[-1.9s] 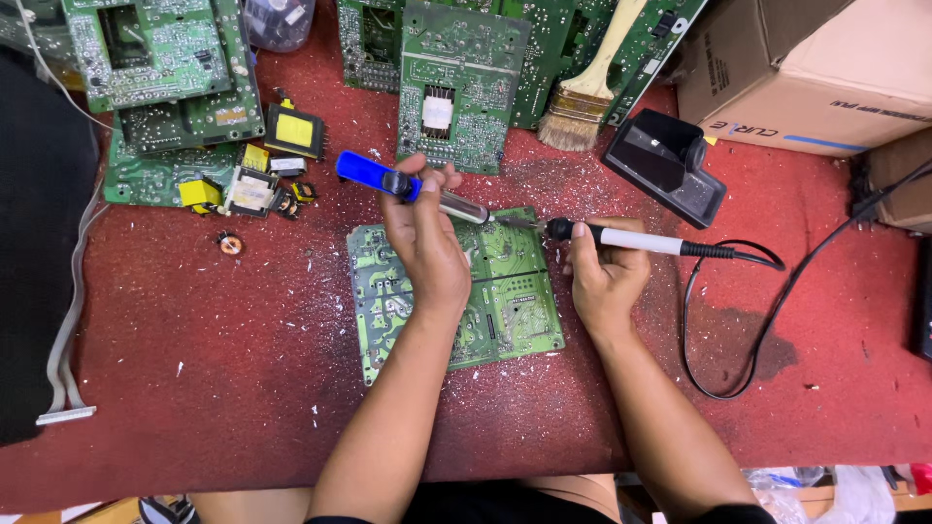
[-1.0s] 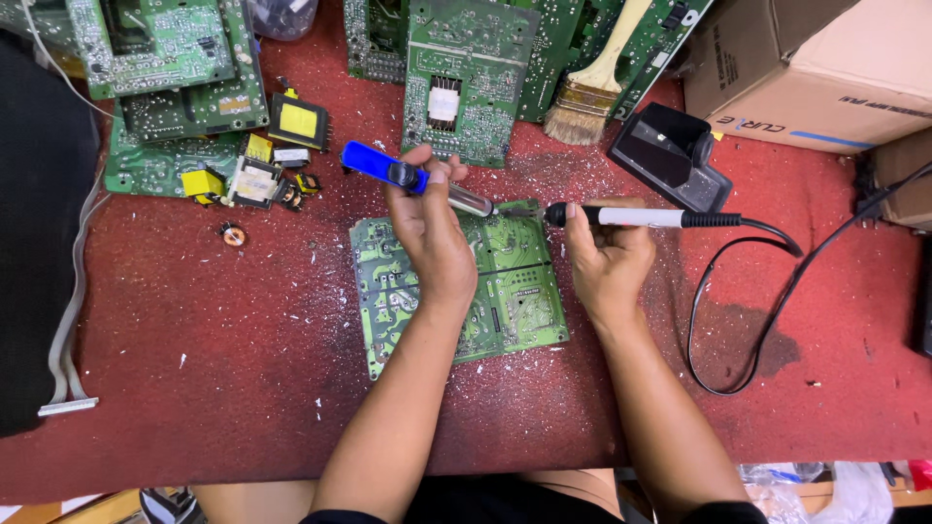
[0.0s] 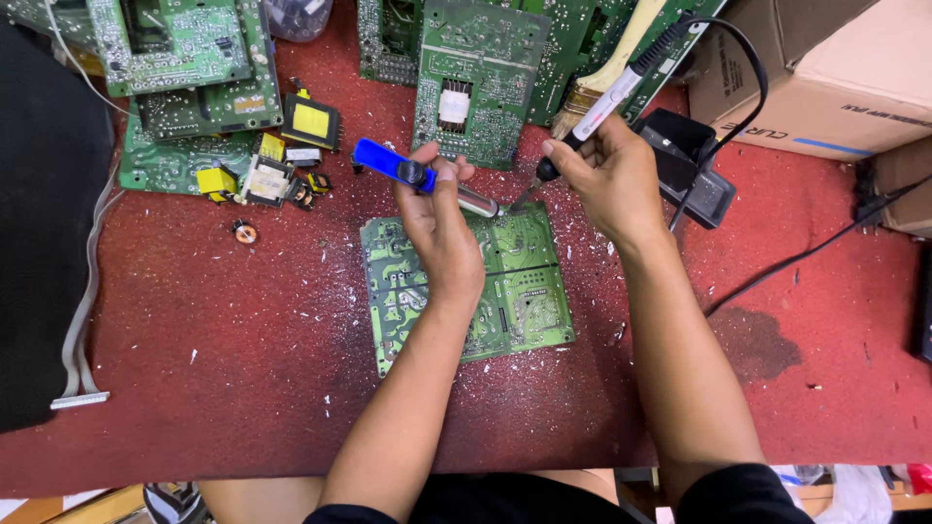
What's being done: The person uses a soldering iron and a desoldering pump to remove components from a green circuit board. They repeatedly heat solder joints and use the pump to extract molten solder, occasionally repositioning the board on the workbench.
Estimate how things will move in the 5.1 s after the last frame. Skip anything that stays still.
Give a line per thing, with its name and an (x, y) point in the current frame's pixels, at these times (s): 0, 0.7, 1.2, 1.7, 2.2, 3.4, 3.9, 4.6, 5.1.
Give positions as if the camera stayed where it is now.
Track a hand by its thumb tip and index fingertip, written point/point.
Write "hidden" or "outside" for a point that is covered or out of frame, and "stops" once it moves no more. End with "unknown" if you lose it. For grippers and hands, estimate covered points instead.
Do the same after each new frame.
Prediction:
white and black soldering iron: (588, 124) (620, 229) (618, 244) (615, 245) (612, 249) (636, 243) stops
blue and silver desoldering pump: (428, 180) (427, 180) (429, 179) (427, 178) (426, 179) (469, 180) (383, 208) (396, 190) (414, 167)
left hand: (445, 171)/(435, 151) (443, 171)/(434, 150) (446, 171)/(436, 151) (443, 172)/(434, 150) (442, 172)/(432, 152) (490, 177)/(489, 151) (311, 204)/(407, 202) (363, 171)/(364, 138) (429, 156)/(397, 121)
right hand: (548, 143)/(570, 144) (576, 224)/(591, 215) (585, 233)/(599, 225) (583, 236)/(596, 226) (581, 238)/(591, 229) (607, 232)/(617, 224) (607, 229)/(617, 223) (598, 228)/(608, 221) (602, 228)/(610, 219)

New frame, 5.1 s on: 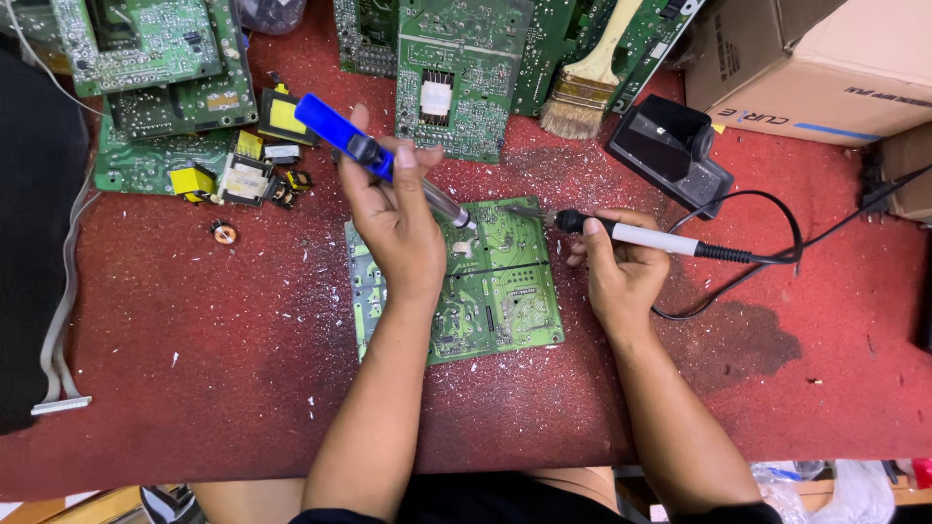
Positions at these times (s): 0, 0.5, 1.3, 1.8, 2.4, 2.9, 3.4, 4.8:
white and black soldering iron: (622, 233) (621, 235) (628, 230) (612, 251) (602, 270) (612, 259) (647, 225) (646, 220)
blue and silver desoldering pump: (387, 164) (392, 176) (482, 239) (475, 249) (486, 252) (495, 252) (385, 190) (385, 177)
left hand: (402, 154)/(368, 117) (375, 187)/(416, 148) (564, 261)/(511, 235) (511, 274)/(493, 262) (525, 258)/(523, 268) (531, 264)/(525, 257) (344, 179)/(407, 182) (351, 166)/(391, 155)
right hand: (591, 223)/(599, 214) (589, 226)/(603, 219) (582, 241)/(615, 195) (560, 272)/(578, 232) (539, 269)/(571, 253) (549, 270)/(588, 237) (637, 218)/(622, 199) (628, 210)/(614, 205)

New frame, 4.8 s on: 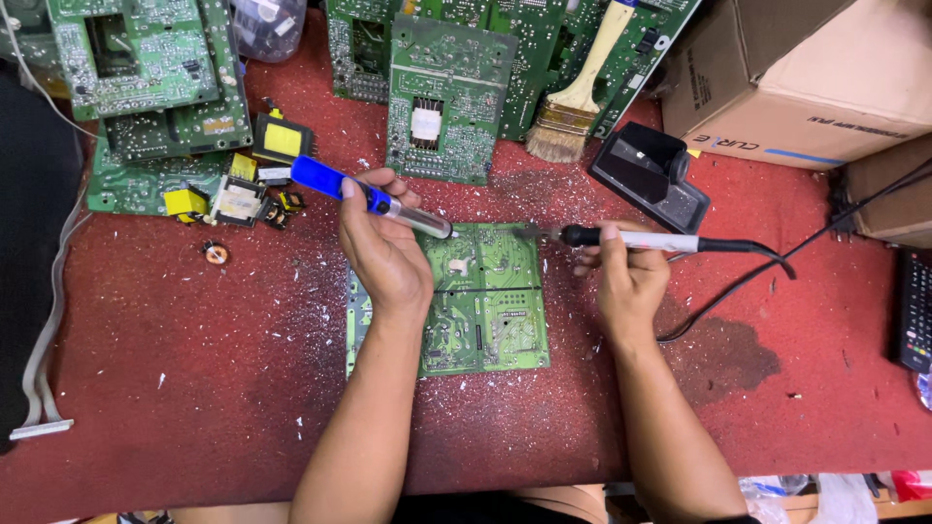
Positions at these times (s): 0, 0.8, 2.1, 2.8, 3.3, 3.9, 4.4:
white and black soldering iron: (628, 240) (618, 246) (642, 243) (629, 243) (648, 242) (589, 318) (583, 294)
blue and silver desoldering pump: (376, 199) (397, 205) (402, 204) (402, 204) (375, 208) (292, 279) (263, 206)
green circuit board with black cross lines: (447, 300) (447, 300) (447, 300) (447, 300) (447, 300) (443, 311) (431, 318)
left hand: (343, 189)/(382, 178) (384, 197)/(418, 182) (392, 197)/(425, 186) (392, 199)/(425, 184) (354, 210)/(395, 181) (363, 219)/(351, 216) (281, 218)/(263, 163)
right hand: (610, 230)/(597, 226) (599, 238)/(589, 232) (621, 231)/(612, 224) (610, 234)/(601, 227) (629, 228)/(620, 217) (572, 299)/(580, 272) (564, 277)/(571, 249)

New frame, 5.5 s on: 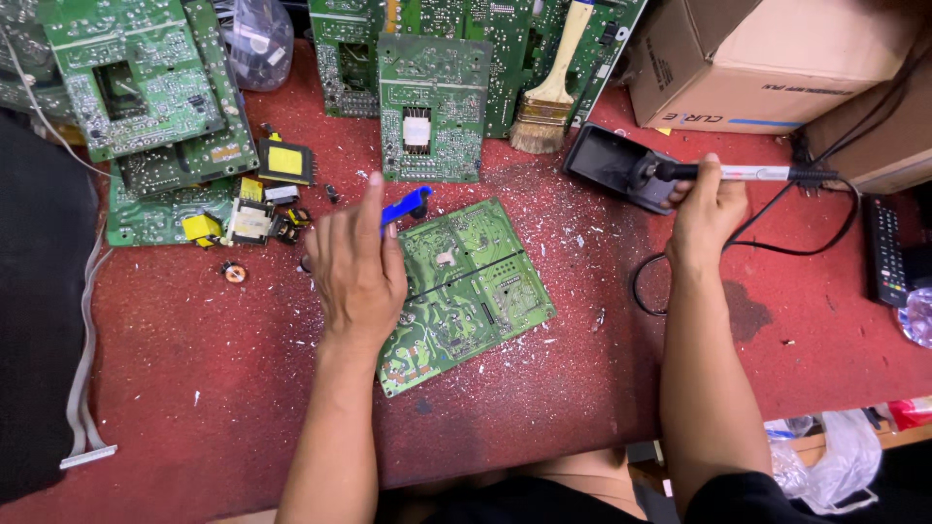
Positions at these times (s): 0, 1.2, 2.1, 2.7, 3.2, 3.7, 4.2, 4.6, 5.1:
white and black soldering iron: (724, 172) (677, 166) stops
blue and silver desoldering pump: (367, 229) (447, 290) (448, 285) (536, 217) (531, 229) (473, 264) (432, 253) (410, 257) (439, 271)
black soldering iron stand: (623, 169) (591, 184) stops
left hand: (387, 224)/(379, 178) (484, 281)/(457, 294) (472, 281)/(464, 284) (400, 226)/(358, 172) (389, 223)/(349, 171) (504, 316)/(478, 225) (456, 268)/(460, 224) (443, 271)/(432, 228) (463, 256)/(454, 243)
right hand: (714, 157)/(695, 170) (532, 314)/(515, 288) (488, 301)/(498, 290) (576, 245)/(575, 220) (562, 249)/(557, 232) (510, 281)/(502, 260) (594, 232)/(600, 208) (669, 193)/(663, 187) (517, 314)/(505, 294)

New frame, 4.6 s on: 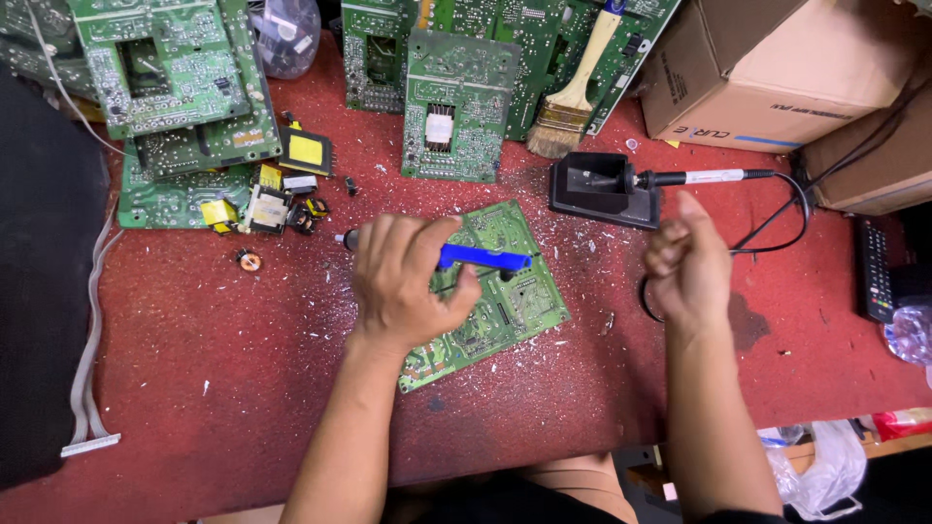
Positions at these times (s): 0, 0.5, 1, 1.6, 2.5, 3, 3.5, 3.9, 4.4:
white and black soldering iron: (693, 178) (693, 178) (693, 178) (693, 178) (694, 176) (785, 253) (602, 291) (604, 287) (631, 282)
blue and silver desoldering pump: (435, 252) (464, 268) (453, 284) (481, 306) (388, 296) (298, 231) (317, 225) stops
left hand: (468, 267)/(460, 224) (487, 254)/(477, 240) (476, 259)/(454, 281) (487, 292)/(482, 301) (433, 245)/(417, 275) (230, 244)/(335, 221) (252, 231)/(346, 198) (264, 229)/(355, 200) (263, 226)/(354, 200)
right hand: (685, 203)/(678, 196) (542, 313)/(532, 292) (522, 337)/(521, 324) (515, 328)/(547, 326) (708, 169)/(689, 190) (788, 238)/(774, 237) (590, 281)/(588, 278) (592, 277)/(591, 272) (625, 271)/(620, 267)

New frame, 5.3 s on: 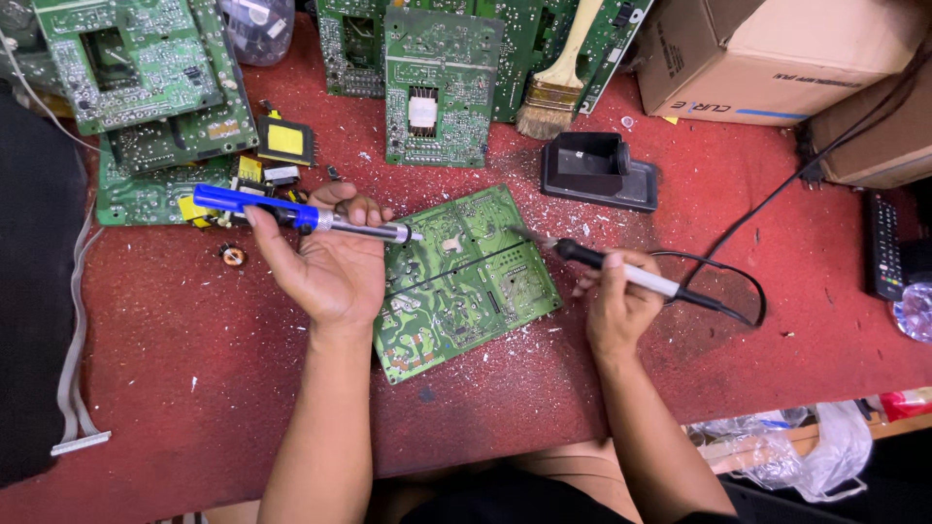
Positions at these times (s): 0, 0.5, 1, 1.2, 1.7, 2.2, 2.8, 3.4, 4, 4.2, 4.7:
white and black soldering iron: (617, 268) (608, 268) (637, 261) (600, 270) (593, 271) (622, 262) (595, 274) (627, 263) (593, 271) (630, 260) (622, 260)
right hand: (610, 256)/(606, 254) (599, 256)/(598, 257) (636, 248)/(629, 248) (595, 257)/(588, 257) (586, 260)/(583, 259) (618, 251)/(613, 249) (591, 263)/(584, 260) (625, 251)/(616, 249) (588, 258)/(581, 255) (630, 247)/(620, 244) (624, 248)/(613, 246)

